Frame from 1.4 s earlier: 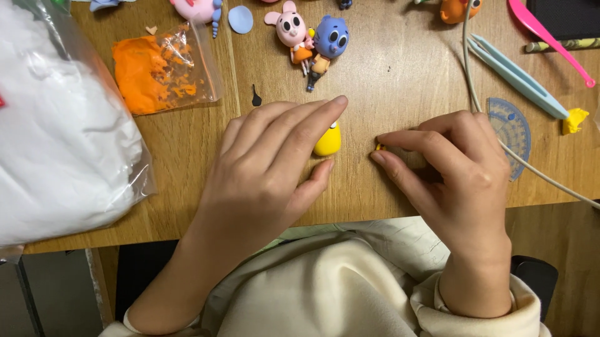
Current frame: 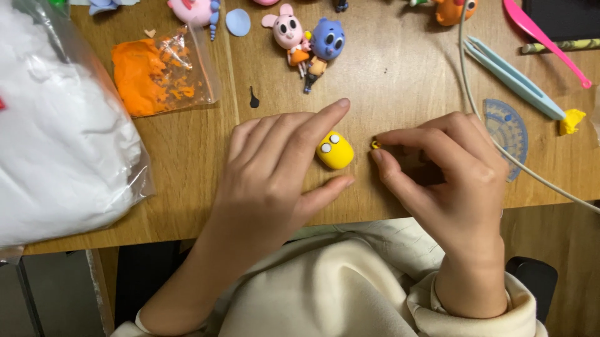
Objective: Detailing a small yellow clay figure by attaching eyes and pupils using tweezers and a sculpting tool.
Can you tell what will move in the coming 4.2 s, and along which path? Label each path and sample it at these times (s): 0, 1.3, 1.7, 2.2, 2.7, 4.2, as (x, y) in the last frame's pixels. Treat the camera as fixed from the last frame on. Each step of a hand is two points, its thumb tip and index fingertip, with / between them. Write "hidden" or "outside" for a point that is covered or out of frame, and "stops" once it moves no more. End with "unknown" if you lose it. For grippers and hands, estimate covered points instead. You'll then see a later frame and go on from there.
yellow clay figure with white eyes: (335, 151) (334, 159) (335, 164) stops
tiny yellow clay muzzle piece: (376, 144) (379, 151) (351, 166) stops
left hand: (353, 170)/(341, 108) (328, 175)/(342, 125) (338, 175)/(347, 129) (338, 169)/(349, 130) (335, 167)/(349, 136) (337, 164)/(352, 136)
right hand: (378, 144)/(383, 138) (382, 152)/(387, 146) (353, 169)/(359, 155) (355, 164)/(360, 150) stops

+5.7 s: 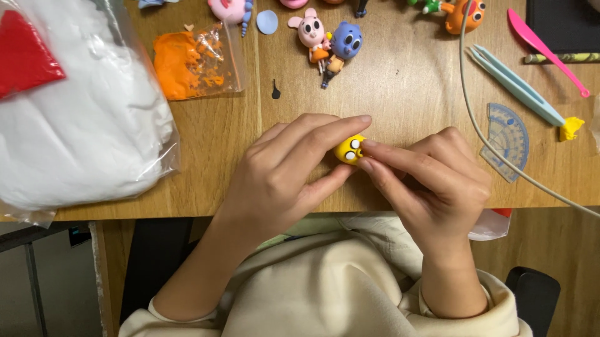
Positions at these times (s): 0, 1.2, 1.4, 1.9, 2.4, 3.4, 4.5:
yellow clay figure with white eyes: (351, 150) (349, 114) (372, 114) (383, 114) (388, 124) (386, 128) (390, 132)
tiny yellow clay muzzle piece: (360, 153) (363, 115) (383, 116) (391, 119) (390, 125) (400, 136) (403, 138)
left hand: (355, 155)/(364, 121) (325, 160)/(302, 69) (358, 160)/(344, 77) (375, 145)/(370, 89) (376, 148)/(380, 92) (381, 155)/(375, 105) (381, 158)/(377, 107)
right hand: (364, 156)/(374, 144) (369, 139)/(345, 89) (387, 139)/(384, 88) (426, 161)/(433, 99) (430, 180)/(441, 131) (430, 187)/(450, 123) (409, 149)/(421, 131)

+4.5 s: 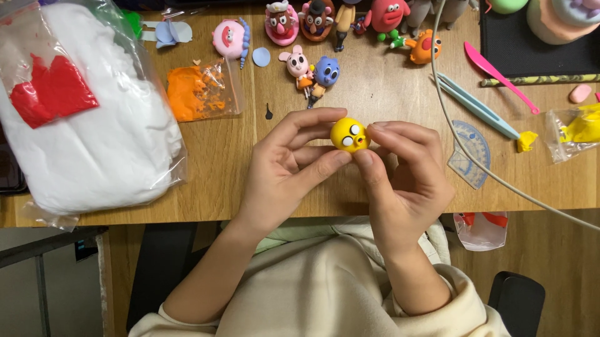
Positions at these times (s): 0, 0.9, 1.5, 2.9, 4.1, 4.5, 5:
left hand: (343, 157)/(339, 116) (344, 159)/(340, 117) (344, 159)/(342, 121) (349, 159)/(359, 117) (344, 157)/(335, 114) (346, 160)/(346, 120) (345, 159)/(345, 121)
right hand: (364, 149)/(375, 135) (363, 150)/(375, 137) (365, 147)/(371, 141) (364, 155)/(370, 129) (362, 190)/(376, 142) (360, 190)/(369, 143) (356, 193)/(370, 147)

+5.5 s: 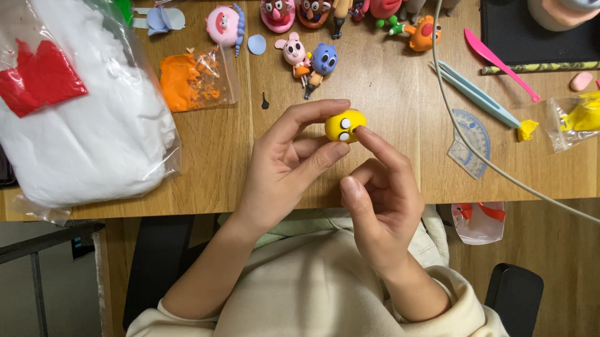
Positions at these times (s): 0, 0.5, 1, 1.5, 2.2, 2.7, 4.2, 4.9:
yellow clay figure with white eyes: (346, 126) (346, 126) (345, 127) (347, 130) (350, 132) (339, 131) (365, 176) (364, 188)
tiny yellow clay muzzle piece: (353, 131) (353, 130) (353, 130) (355, 134) (361, 136) (345, 131) (365, 184) (360, 193)
left hand: (342, 146)/(342, 107) (343, 146)/(340, 107) (342, 146)/(341, 107) (344, 150)/(344, 110) (347, 154)/(350, 112) (333, 150)/(338, 98) (350, 194)/(366, 156) (345, 197)/(360, 172)
right hand: (349, 180)/(364, 135) (347, 178)/(365, 133) (346, 182)/(370, 125) (365, 151)/(381, 122) (368, 146)/(381, 127) (338, 158)/(363, 108) (353, 197)/(375, 164) (361, 213)/(368, 169)

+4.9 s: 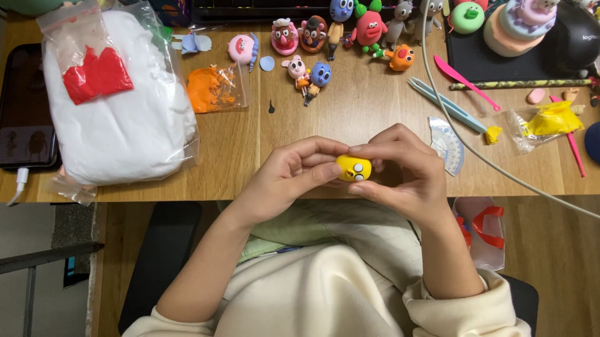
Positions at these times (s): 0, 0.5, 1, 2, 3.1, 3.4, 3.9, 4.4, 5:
yellow clay figure with white eyes: (353, 168) (349, 159) (339, 142) (341, 116) (358, 138) (357, 144) (352, 131) (358, 133) (357, 134)
tiny yellow clay muzzle piece: (350, 173) (348, 165) (343, 148) (344, 114) (363, 144) (364, 149) (354, 134) (359, 134) (359, 137)
left hand: (336, 171)/(350, 155) (338, 172)/(351, 145) (332, 159)/(336, 127) (330, 146)/(322, 99) (369, 151)/(371, 114) (376, 150)/(370, 119) (375, 136)/(359, 106) (380, 141)/(367, 110) (367, 150)/(365, 129)
right hand: (351, 188)/(356, 150) (358, 181)/(362, 126) (327, 183)/(350, 124) (349, 140)/(359, 88) (381, 133)/(361, 124) (372, 131)/(356, 133) (386, 159)/(375, 123) (396, 159)/(376, 123) (454, 195)/(449, 177)

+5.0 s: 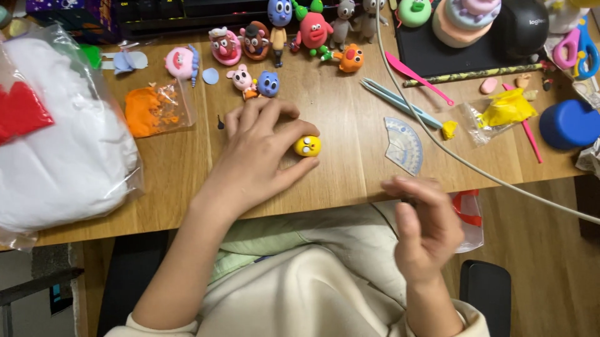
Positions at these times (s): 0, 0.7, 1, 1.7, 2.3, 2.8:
yellow clay figure with white eyes: (307, 146) (300, 146) (303, 159) (324, 178) (321, 166) (319, 156)
left hand: (317, 163)/(313, 140) (309, 165)/(305, 135) (305, 185)/(307, 155) (333, 194)/(336, 187) (329, 213)/(329, 167) (324, 165)/(328, 137)
right hand: (404, 204)/(399, 184) (471, 201)/(471, 183) (458, 203)/(459, 185) (450, 202)/(447, 187) (473, 181)/(463, 172) (445, 134)/(456, 120)

